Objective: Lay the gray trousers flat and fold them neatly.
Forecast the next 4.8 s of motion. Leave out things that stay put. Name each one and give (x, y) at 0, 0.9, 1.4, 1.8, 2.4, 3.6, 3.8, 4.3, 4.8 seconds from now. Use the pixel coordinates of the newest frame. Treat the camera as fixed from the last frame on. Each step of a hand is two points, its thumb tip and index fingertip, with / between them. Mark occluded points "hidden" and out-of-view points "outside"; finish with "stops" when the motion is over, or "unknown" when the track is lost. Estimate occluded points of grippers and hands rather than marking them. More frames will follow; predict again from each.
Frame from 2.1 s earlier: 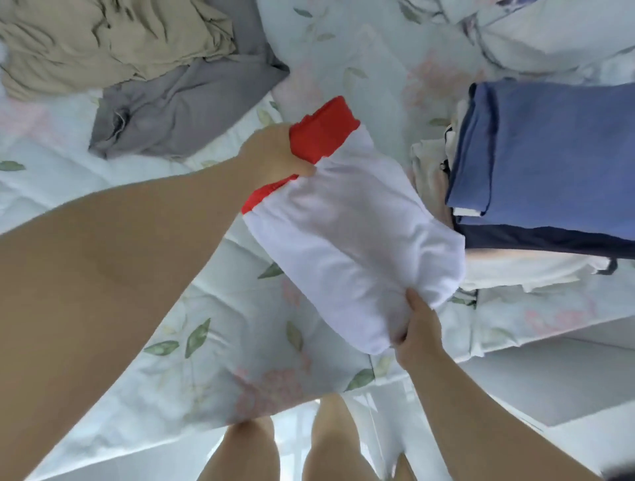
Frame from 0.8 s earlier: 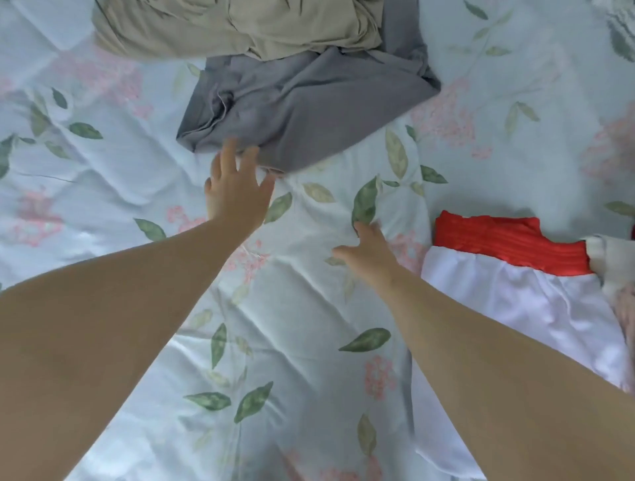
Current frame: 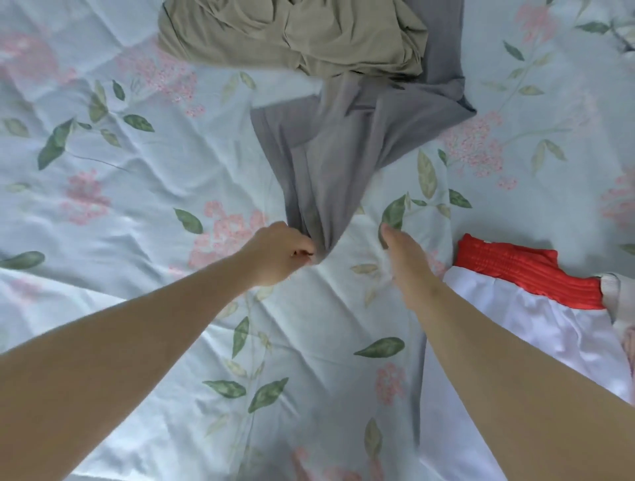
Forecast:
gray trousers: (357, 134) (384, 221) (369, 229) (358, 236) (352, 239) hidden hidden hidden hidden
left hand: (307, 250)/(298, 262) (355, 222)/(332, 183) (312, 316)/(304, 323) (316, 213)/(296, 209) (341, 160)/(346, 160) unknown
right hand: (378, 225)/(379, 231) (409, 248)/(425, 244) (377, 340)/(356, 328) (408, 246)/(414, 256) (412, 155)/(407, 159) unknown

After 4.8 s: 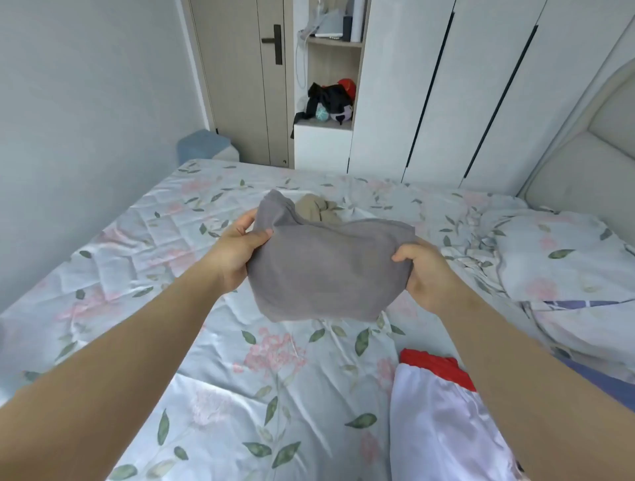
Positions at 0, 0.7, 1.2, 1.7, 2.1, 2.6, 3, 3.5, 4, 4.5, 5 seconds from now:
gray trousers: (329, 268) (314, 344) (314, 344) (314, 352) (314, 354) (317, 392) (315, 391) (368, 383) (464, 446) (453, 419) (453, 419)
left hand: (273, 229)/(276, 208) (272, 323)/(269, 297) (286, 402)/(277, 380) (291, 438)/(286, 408) (269, 427)/(283, 412) (281, 377)/(281, 379) (282, 391)/(251, 384) (334, 363)/(329, 357) (437, 376)/(441, 350) (332, 337)/(334, 320) (303, 309)/(289, 293)
right hand: (393, 261)/(381, 239) (364, 324)/(371, 305) (335, 393)/(344, 373) (345, 417)/(343, 389) (354, 421)/(345, 415) (352, 382)/(352, 387) (341, 396)/(373, 389) (399, 403)/(398, 395) (472, 473)/(508, 478) (372, 359)/(377, 347) (327, 292)/(329, 273)

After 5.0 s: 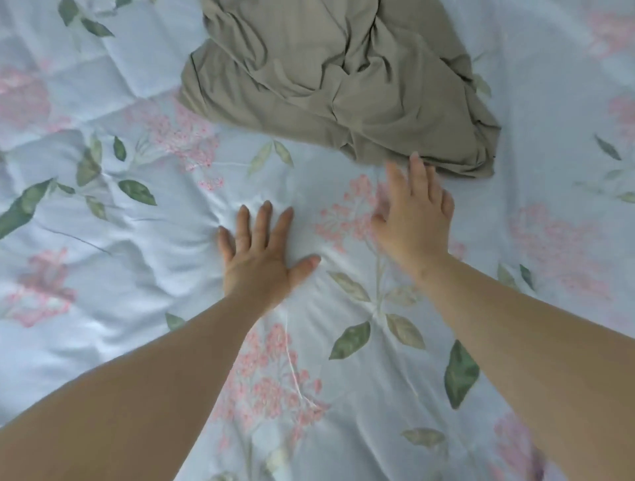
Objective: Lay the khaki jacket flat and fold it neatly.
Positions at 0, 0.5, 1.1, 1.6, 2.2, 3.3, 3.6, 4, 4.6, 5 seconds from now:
khaki hooded jacket: (342, 79) (336, 101) (366, 306) (331, 381) (321, 458) outside outside outside outside outside
left hand: (317, 250)/(286, 202) (305, 249)/(284, 209) (316, 319)/(263, 252) outside (274, 450)/(280, 409) outside outside/(245, 408) outside outside outside
right hand: (379, 209)/(392, 156) (373, 169)/(373, 154) (357, 405)/(376, 394) (347, 373)/(367, 328) (379, 478)/outside outside/(334, 451) outside/(294, 437) outside outside outside

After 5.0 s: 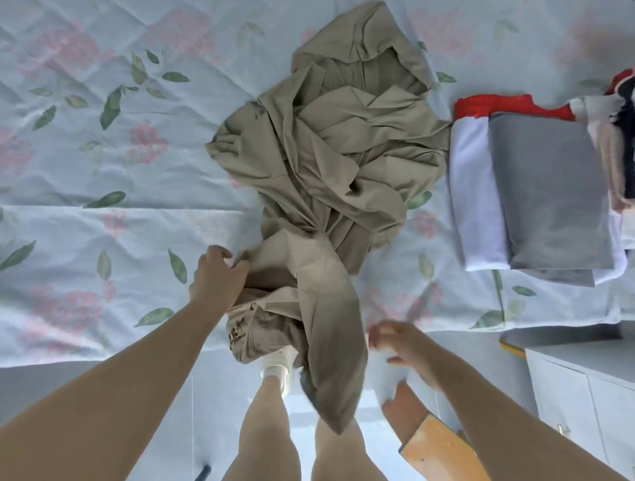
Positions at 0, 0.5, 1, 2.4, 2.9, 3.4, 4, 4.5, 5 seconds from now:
khaki hooded jacket: (327, 193) (316, 193) (298, 199) (290, 192) (286, 202) (298, 211) (303, 219) (293, 209) (296, 197)
left hand: (246, 260)/(231, 257) (261, 251)/(269, 251) (218, 282)/(189, 277) (207, 202)/(187, 192) (210, 264)/(223, 230) (227, 265)/(216, 235) (210, 276)/(219, 270) (223, 226)/(202, 221) (178, 176)/(189, 168)
right hand: (373, 343)/(364, 338) (307, 317)/(298, 312) (301, 287)/(309, 285) (273, 238)/(283, 240) (361, 278)/(350, 272) (356, 295)/(392, 283) (381, 297)/(398, 279) (319, 243)/(327, 218) (311, 211)/(321, 194)

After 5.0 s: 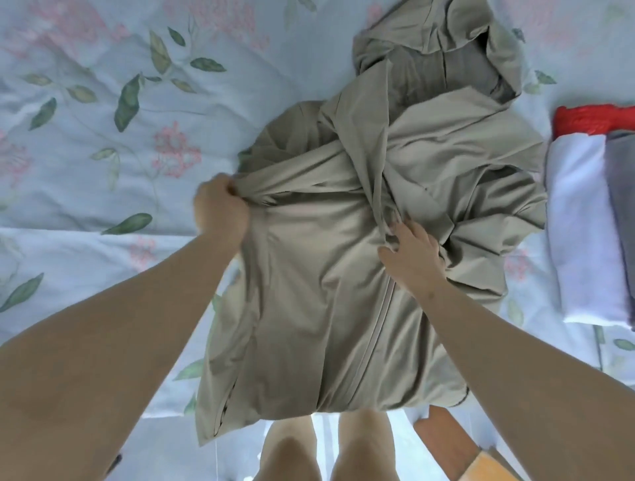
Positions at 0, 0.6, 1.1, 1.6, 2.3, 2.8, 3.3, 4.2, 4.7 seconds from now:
khaki hooded jacket: (367, 228) (375, 212) (405, 202) (397, 215) (396, 214) (397, 220) (456, 210) (410, 219) (447, 216)
left hand: (224, 201)/(234, 188) (312, 191)/(311, 176) (394, 169)/(379, 130) (378, 175)/(376, 179) (351, 193)/(346, 189) (400, 230)/(399, 203) (406, 169)/(421, 183) (467, 233)/(444, 204) (441, 186)/(448, 198)
right hand: (384, 245)/(392, 221) (369, 181)/(370, 186) outside (462, 162)/(461, 162) (532, 213)/(543, 200) (553, 207)/(564, 204) (546, 177)/(572, 180) unknown

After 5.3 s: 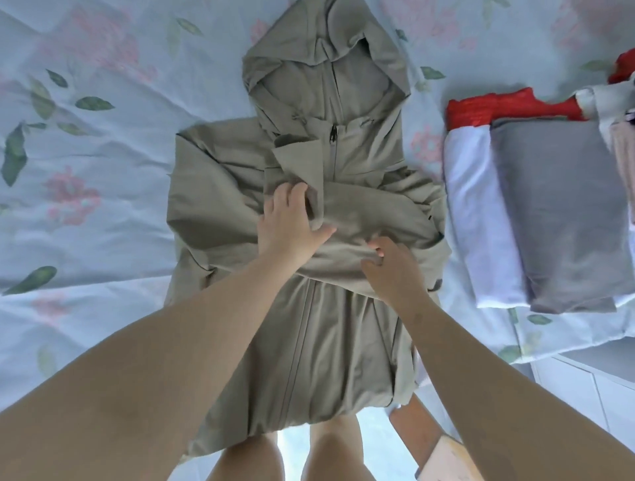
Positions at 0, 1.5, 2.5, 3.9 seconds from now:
khaki hooded jacket: (308, 243) (305, 250) (319, 208) (302, 283)
left hand: (331, 221)/(299, 180) (200, 221)/(199, 189) (288, 106)/(292, 111) (266, 280)/(271, 257)
right hand: (368, 261)/(367, 243) (371, 227)/(373, 211) (341, 33)/(338, 51) (361, 292)/(366, 277)

